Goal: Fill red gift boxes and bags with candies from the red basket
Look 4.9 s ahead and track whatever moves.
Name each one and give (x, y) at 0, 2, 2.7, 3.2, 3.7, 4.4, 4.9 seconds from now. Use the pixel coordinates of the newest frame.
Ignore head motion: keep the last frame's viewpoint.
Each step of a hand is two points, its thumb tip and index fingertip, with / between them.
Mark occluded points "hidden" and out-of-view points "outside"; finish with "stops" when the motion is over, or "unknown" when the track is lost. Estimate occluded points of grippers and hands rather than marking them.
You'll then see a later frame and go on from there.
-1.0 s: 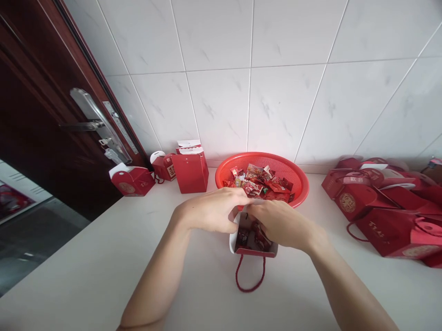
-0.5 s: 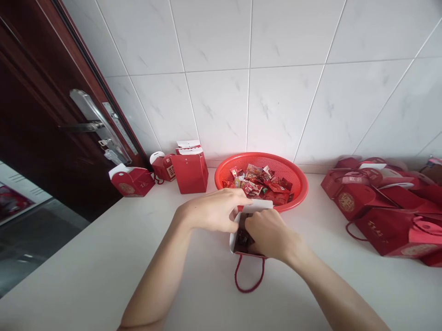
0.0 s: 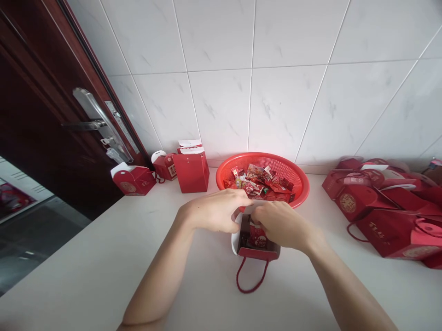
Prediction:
red gift box with cord handles: (256, 240) (262, 257) (261, 254) (263, 253) (267, 260) (267, 252) (267, 247)
left hand: (233, 225)/(247, 220) (238, 232)/(244, 228) (237, 232)/(246, 228) (242, 232)/(248, 227) (270, 258)/(271, 224) (239, 238)/(267, 225) (259, 238)/(263, 227)
right hand: (271, 222)/(265, 232) (269, 230)/(267, 240) (270, 245)/(269, 254) (279, 233)/(270, 234) (270, 248)/(274, 230) (300, 240)/(289, 229) (291, 237)/(286, 226)

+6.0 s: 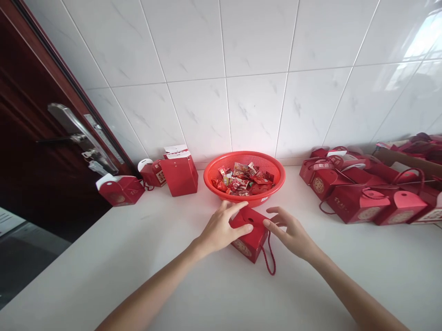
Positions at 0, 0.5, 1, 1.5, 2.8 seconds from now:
red gift box with cord handles: (249, 233) (249, 236) (248, 240) (248, 240) (326, 232)
left hand: (250, 226)/(247, 203) (253, 228)/(246, 212) (244, 216)/(246, 211) (236, 227)/(236, 212) (275, 263)/(281, 252)
right hand: (264, 219)/(264, 215) (263, 240)/(260, 223) (274, 217)/(271, 208) (264, 216)/(264, 210) (361, 205)/(356, 198)

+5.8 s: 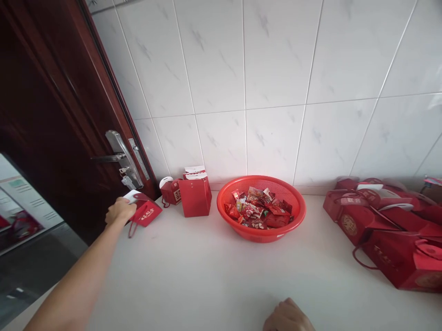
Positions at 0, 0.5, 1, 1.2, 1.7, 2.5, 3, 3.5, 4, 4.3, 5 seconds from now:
red gift box with gold emblem: hidden (178, 262) (267, 296) (274, 302) (275, 302) (258, 284) stops
red candy packet with gold print: hidden hidden hidden hidden hidden hidden hidden hidden (254, 192) (300, 244) (306, 265)

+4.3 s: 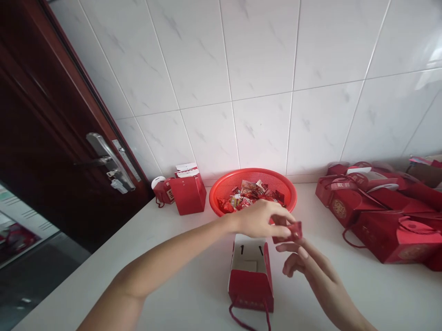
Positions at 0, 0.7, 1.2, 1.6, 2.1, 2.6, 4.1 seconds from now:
red candy packet with gold print: (288, 232) (295, 251) (296, 250) (301, 247) (310, 245) (308, 247) (307, 248)
red and white candy packet: hidden hidden (242, 186) (281, 224) (297, 254) (292, 252) (292, 252)
left hand: (289, 233)/(295, 226) (247, 208)/(245, 202) (253, 192)/(241, 192) (283, 211)/(281, 210) (302, 229)/(302, 219) (250, 220)/(258, 213) (255, 202)/(253, 207)
right hand: (297, 247)/(281, 246) (301, 244)/(289, 252) (301, 241)/(284, 240) (306, 236)/(289, 241) (301, 248)/(294, 251) (296, 251)/(290, 252) (295, 250)/(292, 251)

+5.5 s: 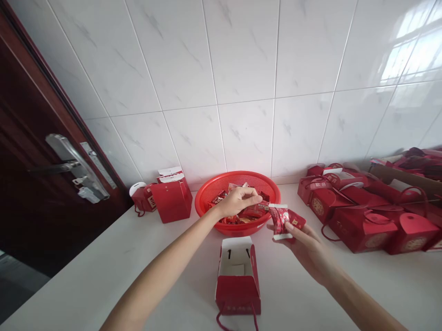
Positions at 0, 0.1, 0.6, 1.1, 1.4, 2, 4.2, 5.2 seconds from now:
red gift box with gold emblem: (238, 278) (238, 278) (238, 278) (238, 278) (238, 278) (238, 278) (235, 276) (231, 283)
red candy packet with gold print: (296, 222) (290, 210) (274, 185) (270, 187) (271, 187) (266, 190) (249, 221) (247, 227)
red and white candy packet: (280, 222) (276, 209) (264, 184) (261, 186) (261, 187) (255, 190) (235, 229) (231, 242)
left hand: (264, 199)/(254, 207) (266, 199)/(257, 207) (238, 225)/(237, 222) (241, 219)/(242, 207) (239, 202)/(237, 203) (228, 198)/(226, 210) (232, 268)/(232, 248) (225, 295)/(211, 266)
right hand: (286, 221)/(277, 220) (281, 209)/(273, 207) (265, 181)/(266, 181) (260, 184)/(262, 184) (261, 184)/(263, 185) (257, 188)/(254, 188) (234, 235)/(231, 231) (229, 250)/(230, 237)

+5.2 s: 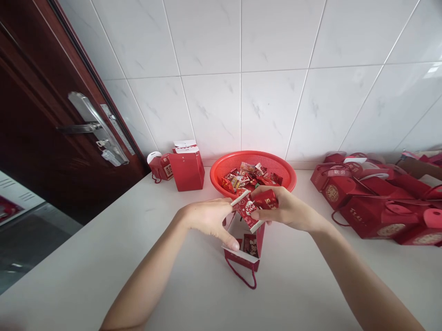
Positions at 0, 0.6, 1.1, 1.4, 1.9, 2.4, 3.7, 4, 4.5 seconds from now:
red gift box with gold emblem: (245, 244) (245, 246) (244, 246) (244, 246) (244, 246) (243, 247) (236, 242) (238, 246) (242, 247)
red candy packet with gold print: (265, 199) (261, 219) (263, 199) (242, 205) (238, 229) hidden hidden hidden hidden
red and white candy packet: (248, 211) (248, 231) (242, 243) (242, 243) hidden hidden hidden hidden hidden
left hand: (240, 251)/(227, 228) (233, 256)/(248, 206) (236, 255)/(246, 210) (236, 255)/(246, 225) (234, 257)/(247, 207) (231, 246)/(241, 219) (215, 242)/(225, 220) (225, 231)/(218, 229) (236, 239)/(235, 232)
right hand: (249, 215)/(248, 205) (250, 228)/(249, 235) (263, 204)/(262, 196) (250, 215)/(244, 212) (263, 235)/(261, 235) (258, 228)/(255, 224) (244, 263)/(265, 245) (250, 244)/(265, 243) (254, 232)/(259, 222)

